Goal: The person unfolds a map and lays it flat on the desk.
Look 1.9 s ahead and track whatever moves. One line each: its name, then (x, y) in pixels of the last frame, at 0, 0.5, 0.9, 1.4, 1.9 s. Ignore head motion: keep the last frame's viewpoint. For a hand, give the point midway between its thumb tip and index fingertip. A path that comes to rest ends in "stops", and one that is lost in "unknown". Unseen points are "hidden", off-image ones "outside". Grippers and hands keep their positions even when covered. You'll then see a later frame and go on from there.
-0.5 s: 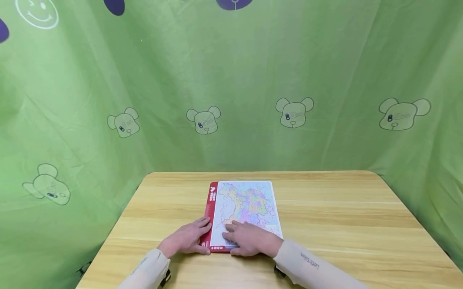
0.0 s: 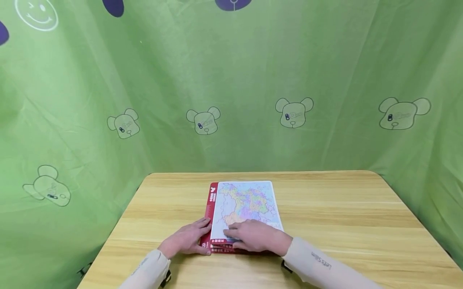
right hand: (238, 238) (240, 232) (245, 229) (253, 220) (256, 215)

